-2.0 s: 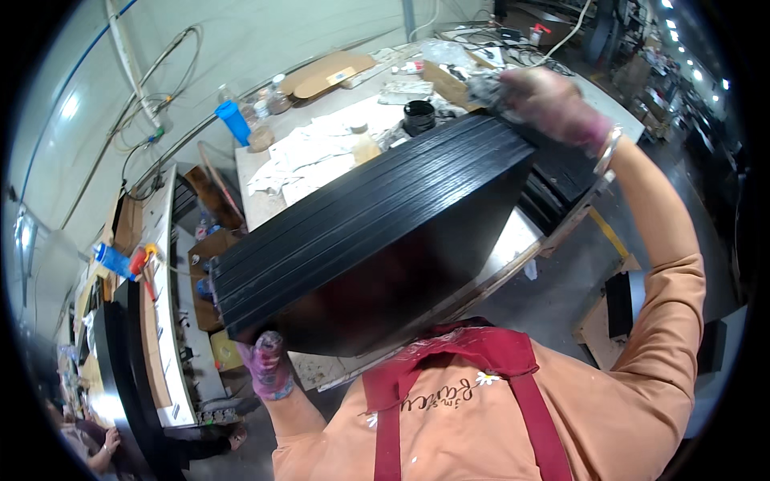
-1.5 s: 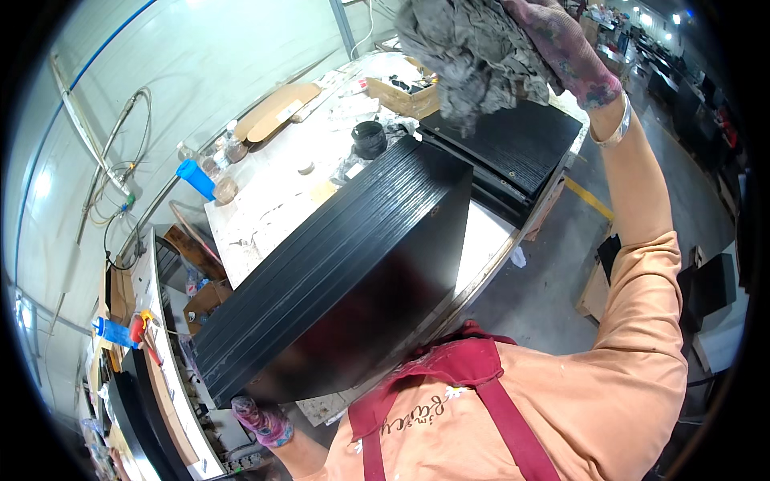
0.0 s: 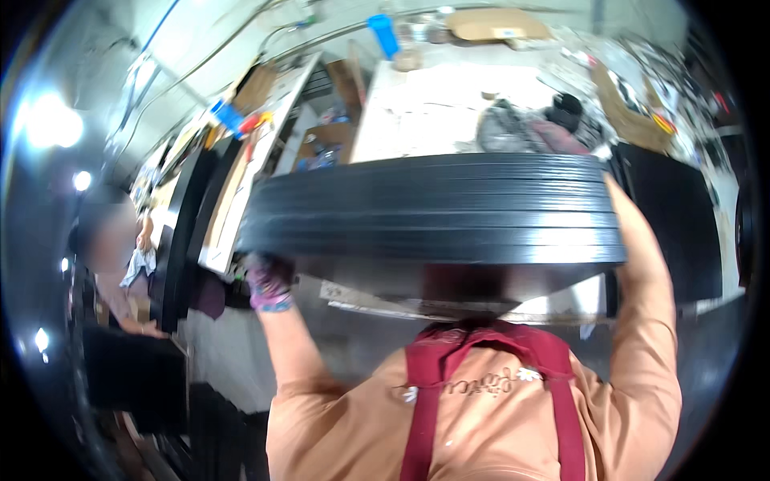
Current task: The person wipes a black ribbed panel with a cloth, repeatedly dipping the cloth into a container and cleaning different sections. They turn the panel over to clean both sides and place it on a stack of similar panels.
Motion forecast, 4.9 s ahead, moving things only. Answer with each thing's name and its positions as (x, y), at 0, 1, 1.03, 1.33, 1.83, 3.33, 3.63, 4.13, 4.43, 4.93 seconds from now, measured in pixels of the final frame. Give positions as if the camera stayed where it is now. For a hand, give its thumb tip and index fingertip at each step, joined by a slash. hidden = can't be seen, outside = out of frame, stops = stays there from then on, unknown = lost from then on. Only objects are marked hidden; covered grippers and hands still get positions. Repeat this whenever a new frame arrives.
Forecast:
stack of black panels: (439, 228) hidden hidden hidden hidden hidden (384, 301) (425, 237) (436, 229) (421, 246)
grey cloth: (511, 130) (499, 188) (499, 188) (499, 188) (499, 188) (499, 188) (499, 188) (553, 141) (624, 71) (246, 187)
clear bottle of yellowish liquid: (490, 106) (501, 117) (505, 116) (539, 103) (580, 150) (508, 96) (491, 118) (479, 107) stops
right hand: (536, 133)/(525, 126) (465, 105)/(466, 89) (466, 103)/(466, 86) (507, 117)/(490, 98) (535, 171)/(530, 170) (480, 76)/(486, 62) (471, 113)/(479, 93) (518, 179)/(518, 167) (652, 106)/(640, 44) (271, 221)/(243, 206)

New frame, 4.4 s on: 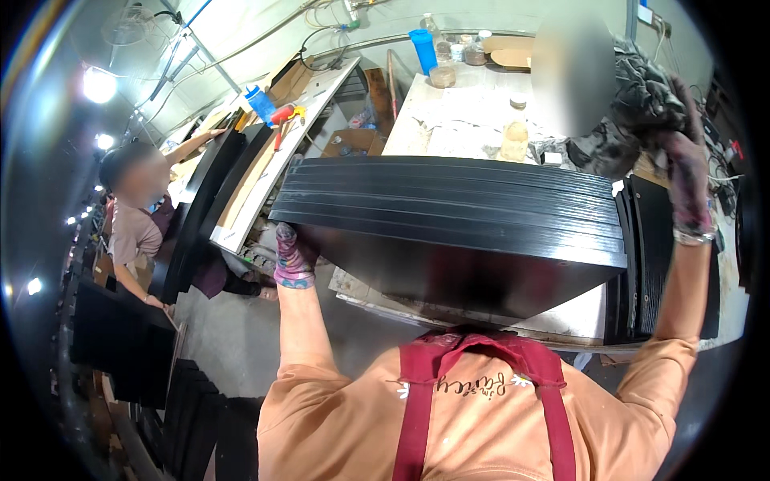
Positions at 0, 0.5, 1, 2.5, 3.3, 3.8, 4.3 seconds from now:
stack of black panels: (455, 231) (441, 242) (407, 250) (422, 222) (431, 216) (450, 216) (452, 242)
grey cloth: (638, 102) (294, 153) (280, 164) (505, 162) (492, 130) (573, 151) (683, 247)
left hand: (279, 225)/(300, 186) (322, 212)/(328, 171) (321, 220)/(329, 164) (309, 227)/(318, 168) (317, 206)/(329, 157) (315, 203)/(326, 166) (304, 258)/(315, 222)
right hand: (661, 137)/(656, 82) (312, 189)/(287, 170) (289, 208)/(299, 182) (545, 205)/(554, 174) (536, 160)/(542, 152) (586, 173)/(601, 171) (727, 241)/(734, 193)

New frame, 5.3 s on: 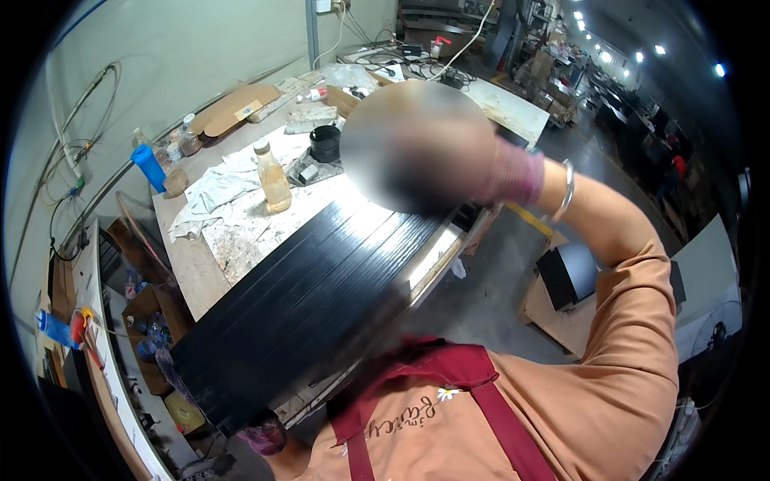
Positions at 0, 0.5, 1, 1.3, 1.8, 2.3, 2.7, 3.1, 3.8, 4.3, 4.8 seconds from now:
stack of black panels: (315, 301) (299, 296) (299, 273) (290, 266) (296, 257) (281, 282) (294, 262) (302, 252) (272, 307) (309, 251) (339, 213)
grey cloth: hidden hidden hidden hidden (353, 118) (284, 136) (364, 125) (466, 140) (332, 185) (419, 231) (314, 105)
left hand: (255, 413)/(215, 386) (234, 389)/(195, 358) (221, 372)/(171, 331) (215, 368)/(177, 329) (204, 353)/(163, 320) (202, 348)/(158, 316) (201, 353)/(164, 320) (210, 361)/(164, 324) (193, 367)/(158, 327) (219, 376)/(138, 299) (313, 290)/(240, 197)
right hand: (406, 163)/(386, 142) (374, 146)/(348, 132) (362, 121)/(352, 105) (401, 108)/(395, 103) (360, 130)/(349, 117) (273, 221)/(249, 216) (365, 132)/(360, 115) (471, 111)/(460, 92) (290, 275)/(253, 242) (361, 164)/(351, 155) (323, 80)/(296, 87)

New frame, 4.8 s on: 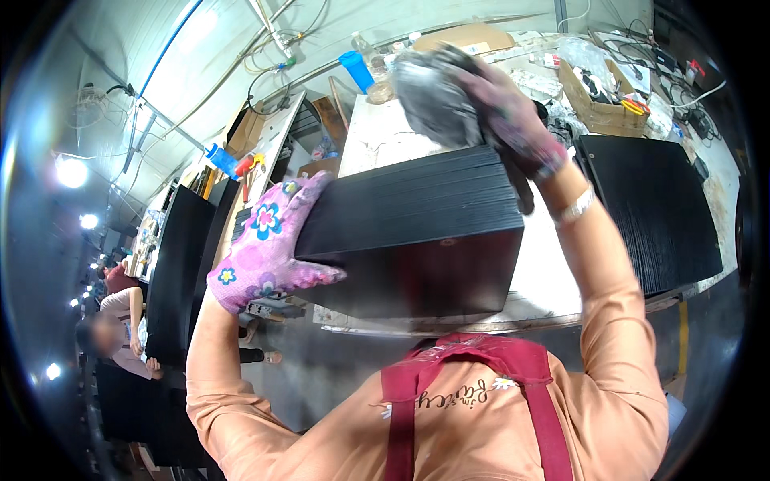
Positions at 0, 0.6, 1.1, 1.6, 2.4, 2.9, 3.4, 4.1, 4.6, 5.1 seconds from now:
stack of black panels: (415, 228) (416, 254) (410, 273) (431, 228) (430, 227) (432, 228) (430, 236) (433, 239) (383, 267) (375, 271)
grey cloth: (443, 99) (373, 216) (411, 236) (525, 132) (530, 117) (506, 151) (479, 158) (508, 226) (535, 288) (520, 278)
left hand: (336, 276)/(323, 175) (331, 289)/(313, 188) (330, 292)/(311, 196) (376, 266)/(367, 160) (369, 248)/(348, 145) (376, 241)/(357, 142) (397, 244)/(355, 144) (393, 272)/(342, 164) (293, 282)/(264, 202) (284, 276)/(262, 202)
right hand: (456, 71)/(430, 69) (386, 217)/(361, 202) (443, 240)/(422, 220) (540, 137)/(508, 100) (502, 77)/(494, 76) (514, 169)/(514, 132) (482, 227)/(492, 183) (491, 246)/(492, 219) (540, 299)/(544, 275) (521, 282)/(518, 265)

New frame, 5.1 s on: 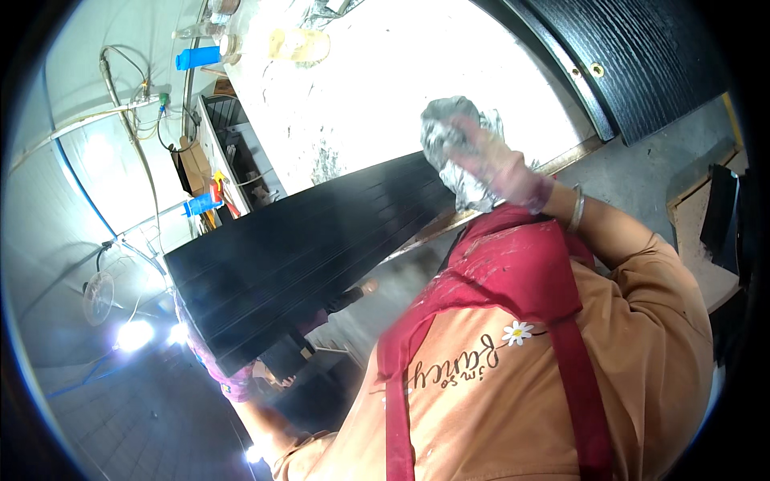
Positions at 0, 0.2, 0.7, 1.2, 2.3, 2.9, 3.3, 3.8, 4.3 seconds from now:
stack of black panels: (307, 247) (298, 249) (296, 248) (251, 271) (270, 256) (306, 178) (303, 188) (304, 175) (340, 267)
grey cloth: (457, 147) (428, 142) (414, 142) (279, 206) hidden hidden hidden hidden hidden
left hand: (241, 327)/(188, 302) (236, 327)/(183, 301) (236, 323)/(185, 293) (260, 341)/(187, 284) (260, 314)/(176, 271) (238, 314)/(209, 295) (320, 274)/(291, 246) (317, 273)/(289, 239) (346, 331)/(342, 311)
right hand: (458, 155)/(448, 127) (401, 186)/(389, 152) (378, 190)/(369, 165) (320, 280)/(265, 266) (354, 136)/(328, 101) (367, 114)/(360, 61) (492, 85)/(454, 50) (512, 97)/(469, 55) (326, 157)/(335, 127)

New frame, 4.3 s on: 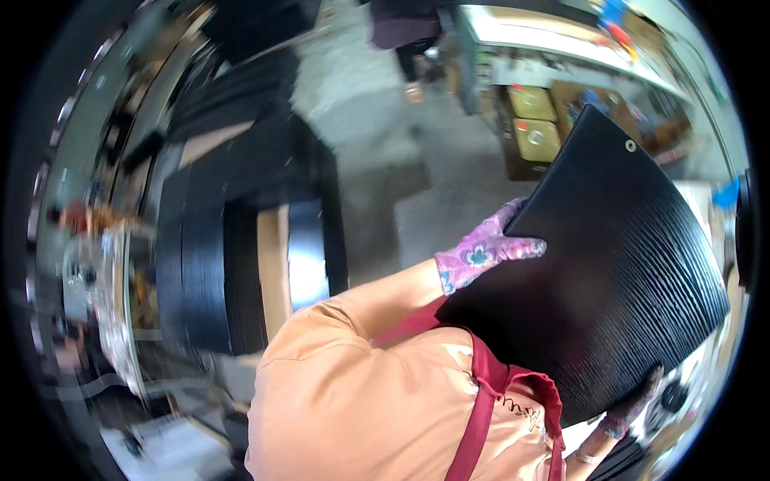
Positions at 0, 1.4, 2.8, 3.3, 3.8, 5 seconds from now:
stack of black panels: (596, 271) (295, 282) (309, 246) (311, 247) (322, 252) (316, 248)
left hand: (544, 250)/(536, 205) (271, 340)/(285, 335) (300, 285)/(310, 279) (301, 288)/(310, 282) (293, 295)/(303, 301) (300, 274)/(310, 283)
right hand: (657, 377)/(655, 363) (289, 212)/(296, 221) (295, 203)/(299, 207) (294, 205)/(298, 208) (355, 229)/(363, 223) (349, 210)/(352, 220)

